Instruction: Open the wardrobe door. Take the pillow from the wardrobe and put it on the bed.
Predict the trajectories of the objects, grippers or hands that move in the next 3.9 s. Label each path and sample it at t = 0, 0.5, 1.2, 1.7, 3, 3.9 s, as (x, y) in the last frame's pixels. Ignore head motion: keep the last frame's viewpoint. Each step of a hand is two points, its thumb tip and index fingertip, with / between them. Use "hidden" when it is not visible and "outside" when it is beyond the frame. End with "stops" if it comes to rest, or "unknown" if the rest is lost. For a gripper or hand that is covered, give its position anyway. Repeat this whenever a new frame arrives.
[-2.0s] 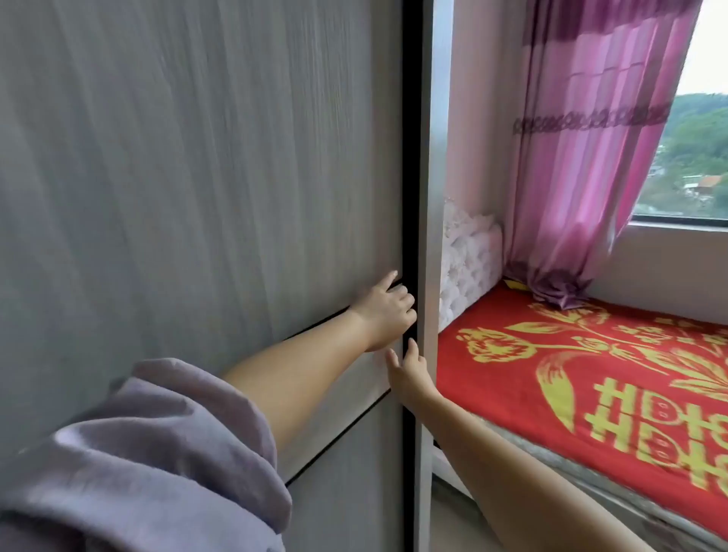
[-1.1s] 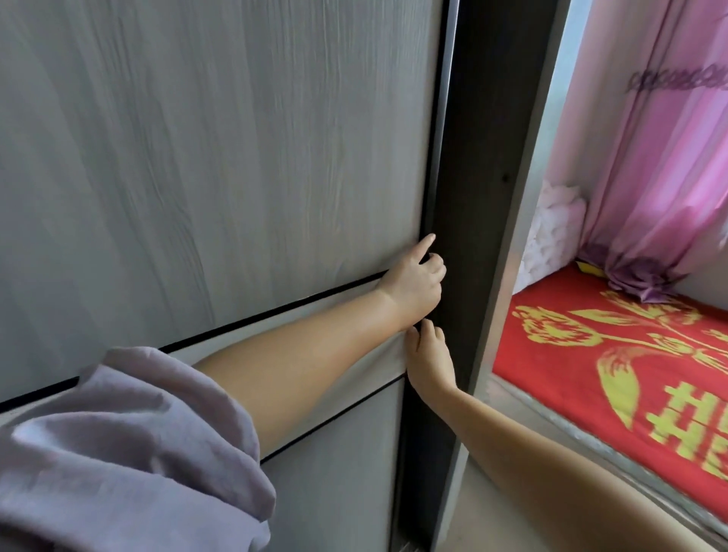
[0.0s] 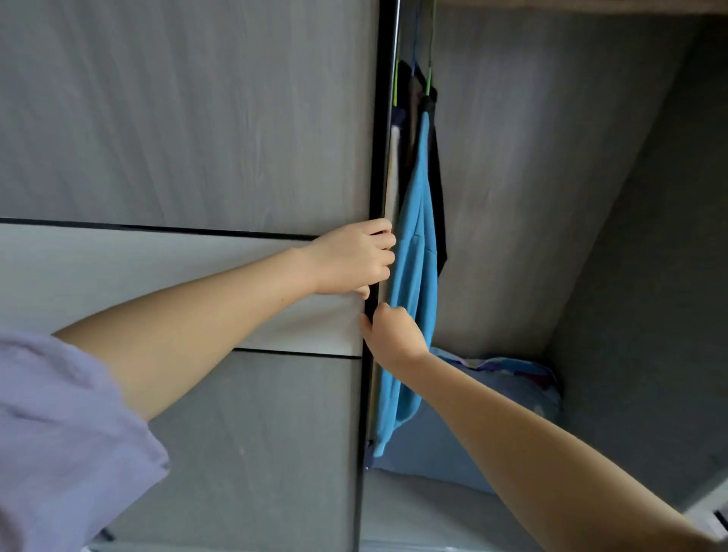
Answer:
gray sliding wardrobe door: (159, 267) (76, 273) (201, 287) (201, 287) hidden hidden
blue pillow with butterfly: (455, 438) (455, 438) (455, 438) (455, 438) (454, 419) (562, 455)
left hand: (352, 297)/(354, 276) (283, 289)/(288, 270) (452, 396)/(448, 379) (480, 406)/(479, 380) (426, 398)/(422, 397) (513, 401)/(514, 390)
right hand: (366, 313)/(380, 329) (309, 308)/(312, 326) (505, 404)/(510, 388) (525, 410)/(526, 390) (475, 415)/(476, 410) (591, 461)/(604, 465)

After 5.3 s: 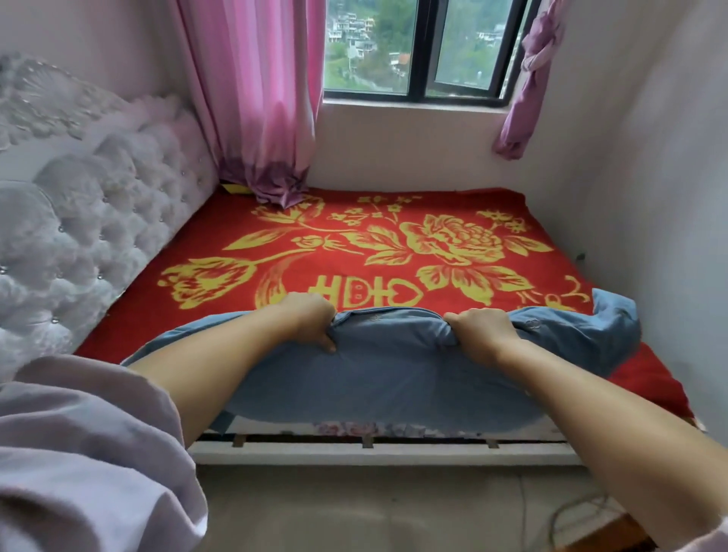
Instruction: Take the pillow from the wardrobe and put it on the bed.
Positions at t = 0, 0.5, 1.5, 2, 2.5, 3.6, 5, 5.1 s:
blue pillow with butterfly: (387, 370) (400, 294) (359, 214) (360, 178) (307, 178) (299, 160) (240, 195) (239, 197)
left hand: (335, 351)/(318, 330) (363, 275)/(348, 264) (336, 198)/(325, 194) (338, 162)/(328, 160) (283, 158)/(276, 157) (279, 146)/(270, 146) (216, 190)/(203, 203) (213, 205)/(199, 212)
right hand: (457, 328)/(450, 322) (448, 254)/(443, 248) (384, 190)/(384, 188) (381, 152)/(382, 151) (327, 155)/(331, 154) (304, 133)/(302, 128) (227, 177)/(218, 177) (228, 181)/(219, 179)

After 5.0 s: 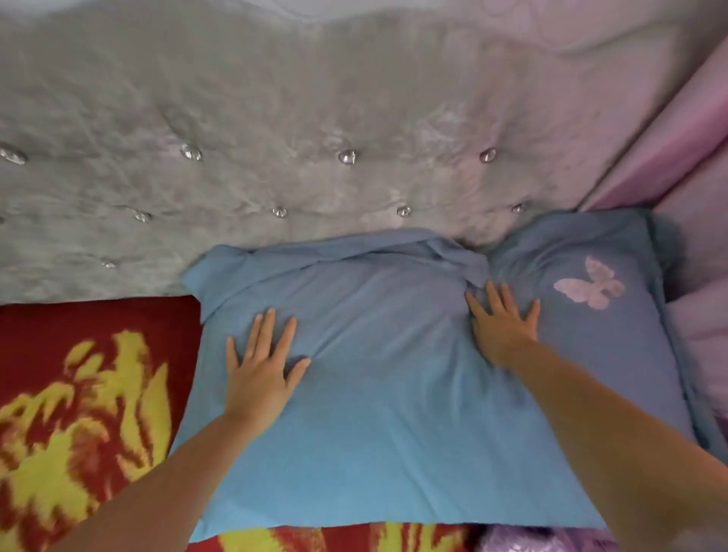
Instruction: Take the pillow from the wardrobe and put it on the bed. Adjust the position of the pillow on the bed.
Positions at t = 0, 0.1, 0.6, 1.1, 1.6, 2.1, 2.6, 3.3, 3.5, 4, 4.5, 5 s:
blue pillow with butterfly: (432, 381) (427, 378) (466, 407) (448, 399) stops
left hand: (309, 352)/(290, 326) (286, 358)/(249, 334) (291, 390)/(249, 392) (365, 298)/(354, 264) (145, 48)/(160, 15) unknown
right hand: (472, 317)/(468, 290) (467, 322)/(464, 296) (483, 342)/(484, 315) (497, 307)/(494, 288) (410, 5)/(434, 15) unknown

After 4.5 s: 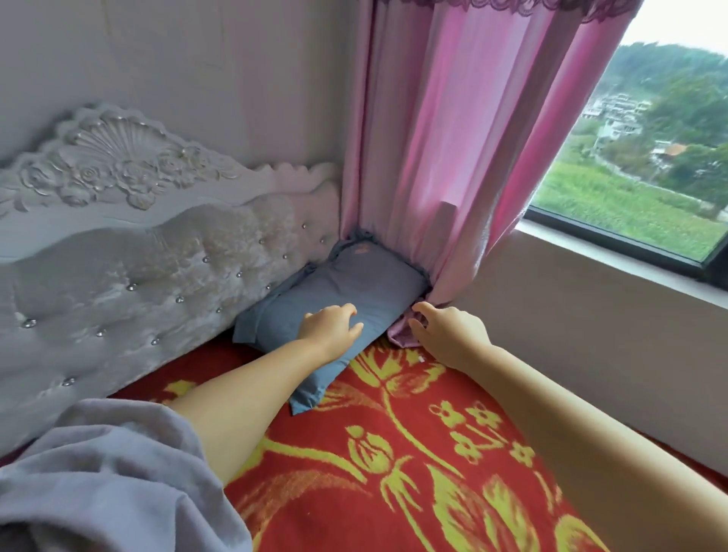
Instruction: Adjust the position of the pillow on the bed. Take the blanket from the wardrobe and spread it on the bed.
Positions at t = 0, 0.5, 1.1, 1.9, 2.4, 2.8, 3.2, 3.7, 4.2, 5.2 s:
left hand: (358, 317)/(351, 308) (173, 369)/(169, 353) outside unknown
right hand: (411, 316)/(418, 309) (252, 345)/(264, 336) outside unknown

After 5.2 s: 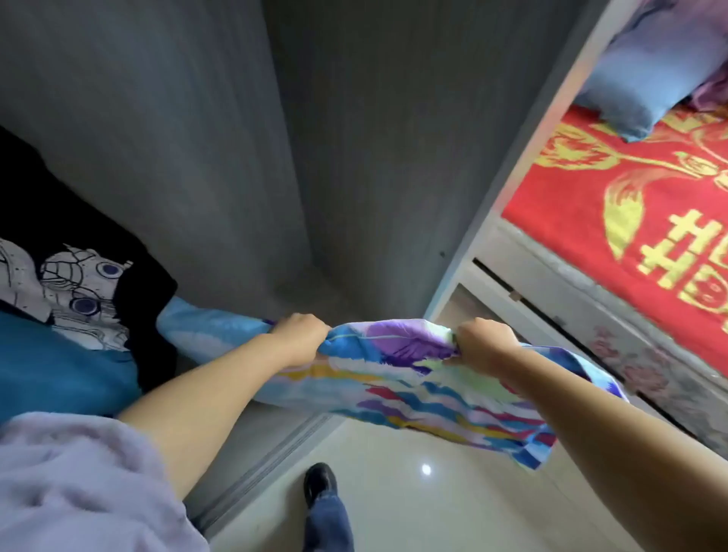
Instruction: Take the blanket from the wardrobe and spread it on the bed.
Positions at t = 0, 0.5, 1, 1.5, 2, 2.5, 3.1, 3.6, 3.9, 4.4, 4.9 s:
multicolored feather-print pillow: (392, 376) outside outside outside outside (626, 118) (567, 166) (589, 123) (577, 136) (573, 134) (593, 123)
left hand: (315, 345)/(319, 345) (623, 403)/(599, 382) outside outside (705, 121)/(688, 120) (611, 92)/(595, 95) (540, 135)/(526, 127) (560, 81)/(549, 89) (534, 111)/(525, 110) (511, 111)/(507, 113) (560, 95)/(559, 92)
right hand: (440, 359)/(457, 348) outside outside outside outside (723, 53)/(711, 59) (604, 192)/(619, 217) (638, 152)/(639, 154) (614, 154)/(625, 154) (595, 174)/(597, 182) (622, 119)/(636, 116)

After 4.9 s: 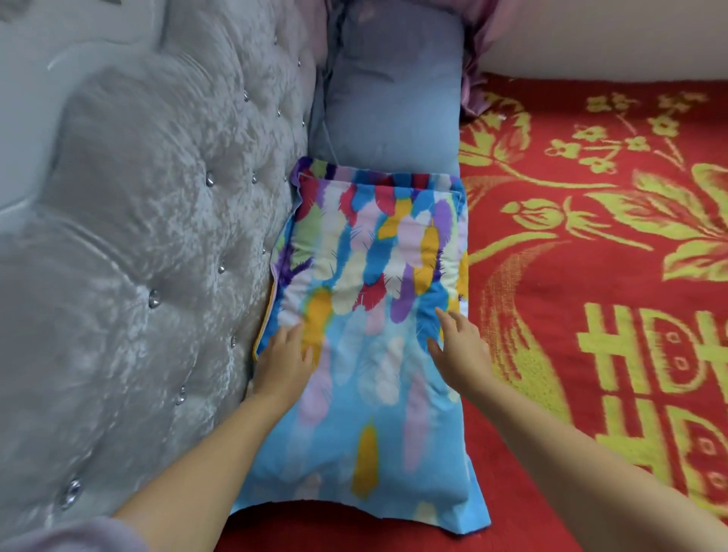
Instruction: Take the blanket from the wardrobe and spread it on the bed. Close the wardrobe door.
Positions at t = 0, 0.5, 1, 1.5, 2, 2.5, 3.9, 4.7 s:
left hand: (306, 348)/(301, 328) (395, 228)/(381, 205) outside/(681, 251) outside unknown
right hand: (430, 336)/(440, 306) (476, 250)/(477, 195) outside outside unknown

